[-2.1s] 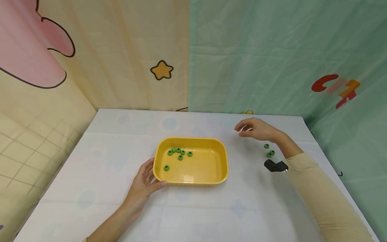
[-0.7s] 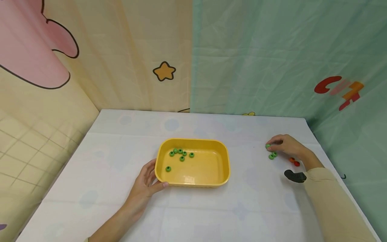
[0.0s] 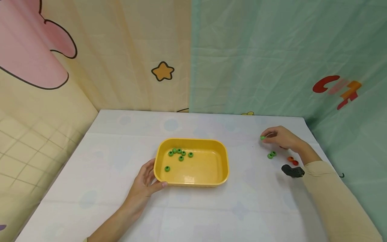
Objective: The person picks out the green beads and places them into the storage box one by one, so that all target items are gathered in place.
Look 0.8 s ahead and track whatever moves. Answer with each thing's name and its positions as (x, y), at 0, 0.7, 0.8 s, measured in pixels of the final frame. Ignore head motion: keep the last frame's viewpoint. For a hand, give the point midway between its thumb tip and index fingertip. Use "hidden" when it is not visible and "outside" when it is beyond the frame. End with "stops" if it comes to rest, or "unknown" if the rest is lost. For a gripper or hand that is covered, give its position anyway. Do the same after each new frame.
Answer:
green bead: (263, 138) (244, 135) (242, 134)
right hand: (261, 140) (243, 137) (241, 137)

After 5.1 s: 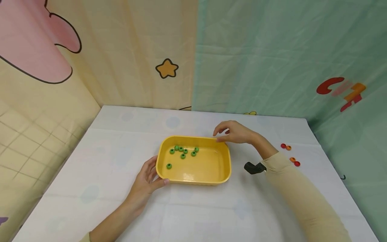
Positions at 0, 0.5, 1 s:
right hand: (214, 139) (232, 138) (251, 139)

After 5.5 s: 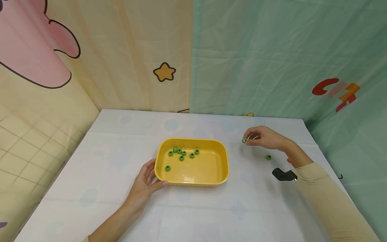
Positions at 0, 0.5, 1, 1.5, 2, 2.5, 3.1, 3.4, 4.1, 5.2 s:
green bead: (244, 141) (234, 140) (221, 140) (209, 141) (200, 143) (191, 144) (193, 152) stops
right hand: (244, 142) (233, 142) (220, 142) (209, 143) (199, 145) (190, 146) (190, 143) (195, 142) (218, 141) (255, 143)

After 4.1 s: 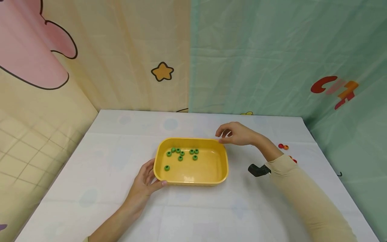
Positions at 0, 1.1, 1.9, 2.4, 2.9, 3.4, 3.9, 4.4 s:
green bead: (267, 156) (267, 156) (267, 156) (268, 155) (268, 153) (260, 149) (248, 144) (238, 139)
right hand: (217, 140) (254, 142) (267, 153) (266, 157) (267, 155) (259, 152) (247, 147) (237, 143)

